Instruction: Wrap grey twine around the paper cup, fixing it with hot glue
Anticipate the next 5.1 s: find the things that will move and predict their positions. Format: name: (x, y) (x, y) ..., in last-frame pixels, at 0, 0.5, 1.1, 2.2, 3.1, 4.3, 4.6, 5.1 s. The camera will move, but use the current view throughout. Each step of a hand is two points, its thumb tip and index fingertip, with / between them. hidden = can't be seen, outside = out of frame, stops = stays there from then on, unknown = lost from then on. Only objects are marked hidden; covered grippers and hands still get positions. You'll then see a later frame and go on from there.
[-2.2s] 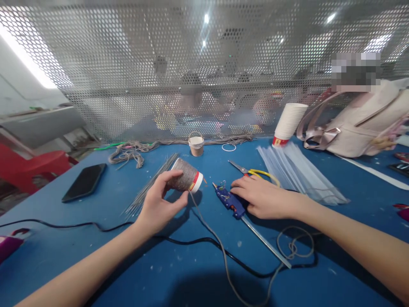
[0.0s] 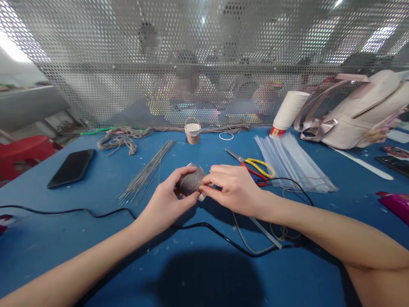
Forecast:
twine-wrapped paper cup: (192, 182) (191, 181) (191, 180) (191, 180) (192, 180) (191, 177) (188, 179) (190, 173)
grey twine strand: (238, 229) (237, 227) (236, 225) (235, 221) stops
left hand: (201, 192)/(198, 173) (198, 191)/(195, 174) (200, 192)/(195, 175) (195, 191)/(190, 174) (184, 186)/(186, 175) (179, 173)/(184, 166) (166, 167)/(169, 176) (172, 164)/(177, 176)
right hand: (202, 184)/(205, 190) (205, 183)/(205, 188) (205, 182)/(206, 186) (207, 182)/(208, 186) (201, 184)/(203, 170) (197, 177)/(195, 174) (196, 179)/(194, 176) (203, 188)/(196, 172)

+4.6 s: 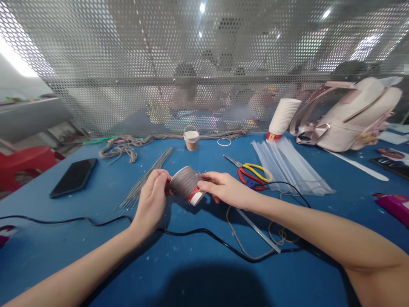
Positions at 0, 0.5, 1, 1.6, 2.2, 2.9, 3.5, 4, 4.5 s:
twine-wrapped paper cup: (187, 185) (190, 180) (190, 176) (186, 176) (188, 182) (184, 173) (187, 178) (185, 177) (189, 179)
blue hot glue gun: hidden hidden hidden hidden hidden (222, 189) (234, 185) (235, 197) (230, 206)
grey twine strand: (230, 224) (232, 225) (232, 225) (235, 226) (235, 226) (200, 245) stops
left hand: (166, 174)/(169, 183) (172, 171)/(177, 182) (170, 173)/(167, 172) (188, 187)/(174, 170) (190, 192)/(181, 175) (187, 185)/(172, 166) (190, 190)/(177, 177) (189, 190)/(177, 183) (194, 191)/(181, 184)
right hand: (195, 185)/(193, 182) (202, 194)/(195, 178) (198, 190)/(197, 176) (201, 190)/(200, 180) (204, 185)/(201, 189) (241, 210)/(231, 215) (244, 200)/(234, 183) (225, 209)/(227, 209) (227, 218)/(231, 221)

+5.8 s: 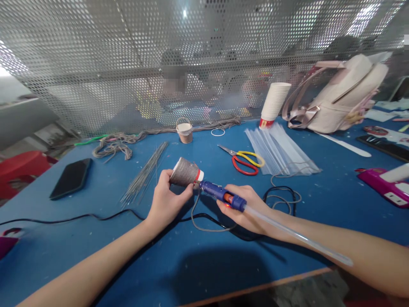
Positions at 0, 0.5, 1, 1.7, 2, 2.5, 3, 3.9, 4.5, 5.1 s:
twine-wrapped paper cup: (186, 173) (186, 173) (187, 175) (187, 175) (188, 176) (187, 175) (179, 169) (175, 171) (177, 186) (180, 188)
blue hot glue gun: (224, 195) (226, 193) (230, 187) (233, 186) (233, 186) (237, 179) (223, 191) (232, 190) (240, 189) (240, 189)
grey twine strand: (199, 229) (199, 229) (199, 229) (199, 229) (199, 229) (199, 229) (199, 229) (219, 222) (195, 191) (196, 192)
left hand: (191, 184)/(180, 178) (190, 185)/(180, 178) (191, 186)/(181, 179) (189, 188)/(180, 178) (189, 190)/(180, 178) (187, 190)/(176, 180) (180, 186)/(168, 175) (179, 185)/(168, 176) (187, 195)/(178, 188) (187, 196)/(180, 191)
right hand: (219, 203)/(229, 206) (222, 200)/(231, 204) (225, 198)/(234, 202) (227, 198)/(239, 201) (227, 199)/(239, 203) (231, 188)/(241, 191) (239, 190)/(222, 182) (194, 189)/(192, 188) (193, 193)/(190, 197) (195, 192)/(196, 196)

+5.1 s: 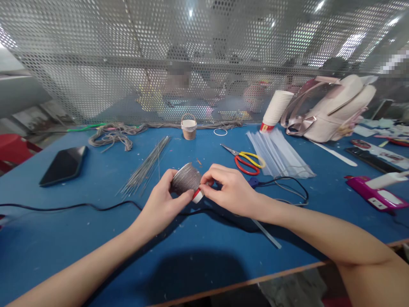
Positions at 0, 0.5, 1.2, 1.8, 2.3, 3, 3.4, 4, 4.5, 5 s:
twine-wrapped paper cup: (187, 181) (187, 181) (187, 180) (188, 181) (189, 183) (188, 176) (177, 169) (172, 163) (179, 169) (183, 172)
blue hot glue gun: (252, 182) (252, 182) (252, 182) (252, 182) (252, 182) (252, 182) (252, 182) (252, 182) (236, 166) (234, 206)
grey twine strand: (201, 187) (201, 187) (202, 186) (231, 211) (278, 202) (276, 201) (191, 237) (223, 238) stops
left hand: (195, 189)/(187, 184) (196, 190)/(186, 184) (194, 190)/(183, 185) (185, 189)/(182, 186) (178, 186)/(178, 191) (189, 190)/(182, 173) (182, 181)/(167, 170) (177, 179)/(157, 169) (181, 183)/(164, 174) (187, 186)/(173, 176)
right hand: (202, 186)/(204, 190) (203, 187)/(205, 190) (204, 187)/(205, 190) (204, 185)/(206, 187) (195, 207)/(193, 171) (195, 194)/(195, 168) outside (250, 199)/(239, 195) (240, 175)/(235, 170) (226, 212)/(238, 214)

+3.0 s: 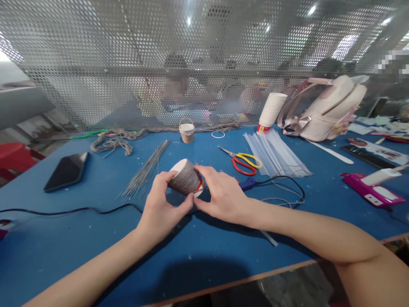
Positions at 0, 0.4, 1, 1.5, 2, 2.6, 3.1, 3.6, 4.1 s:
twine-wrapped paper cup: (186, 178) (175, 172) (170, 166) (177, 171) (181, 175) (184, 175) stops
blue hot glue gun: (245, 184) (245, 184) (245, 184) (232, 167) (227, 203) (223, 207) (225, 206) (228, 202) (229, 202)
grey twine strand: (272, 200) (189, 237) (220, 237) stops
left hand: (187, 192)/(180, 175) (180, 183)/(165, 173) (175, 181)/(156, 172) (179, 185)/(163, 177) (185, 188)/(171, 179) (187, 188)/(174, 180) stops
right hand: (193, 196)/(193, 170) outside (247, 199)/(236, 195) (237, 176)/(232, 171) (223, 212)/(234, 213) (223, 215)/(226, 217) (224, 215)/(230, 216) (225, 212)/(236, 214) (225, 211)/(237, 214)

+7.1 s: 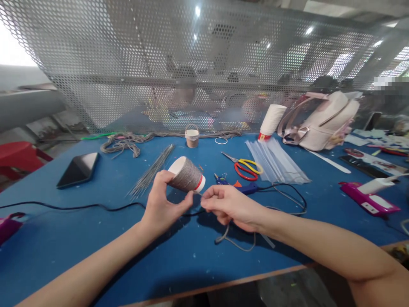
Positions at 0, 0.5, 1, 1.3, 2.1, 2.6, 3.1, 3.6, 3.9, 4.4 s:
twine-wrapped paper cup: (187, 176) (194, 184) (195, 185) (196, 186) (198, 189) stops
grey twine strand: (221, 237) (231, 230) (232, 230) (233, 230) (234, 228) (234, 228) (234, 228) (234, 228) (234, 228) (268, 207)
left hand: (187, 191)/(177, 181) (198, 197)/(188, 186) (199, 198)/(190, 187) (197, 199)/(189, 188) (199, 200)/(191, 189) (199, 201)/(190, 190) (198, 201)/(188, 192) (198, 201)/(184, 194) (200, 203)/(186, 194) (198, 199)/(187, 191)
right hand: (196, 206)/(203, 203) (207, 192)/(205, 195) (208, 192)/(209, 195) (210, 191)/(210, 194) (211, 187)/(214, 193) (210, 191)/(213, 196) (209, 194)/(214, 199) (209, 193)/(214, 198) (209, 193)/(215, 199) (201, 212)/(200, 186)

